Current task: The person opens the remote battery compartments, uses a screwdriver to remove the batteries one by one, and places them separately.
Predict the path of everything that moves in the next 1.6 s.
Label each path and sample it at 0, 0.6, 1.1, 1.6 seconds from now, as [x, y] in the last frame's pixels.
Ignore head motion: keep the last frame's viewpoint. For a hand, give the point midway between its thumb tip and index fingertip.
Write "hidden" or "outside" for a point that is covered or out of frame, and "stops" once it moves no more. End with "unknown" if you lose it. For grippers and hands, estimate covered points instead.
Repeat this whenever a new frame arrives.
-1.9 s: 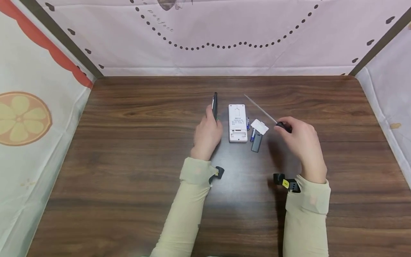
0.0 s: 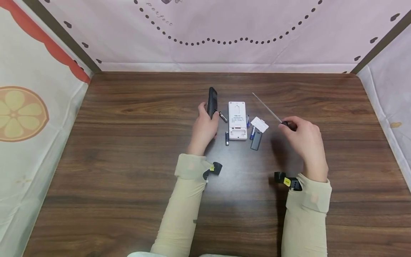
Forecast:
black remote control: [212, 106] [206, 109] [204, 112] [205, 118]
left hand: [202, 107] [197, 111] [193, 113] [194, 125]

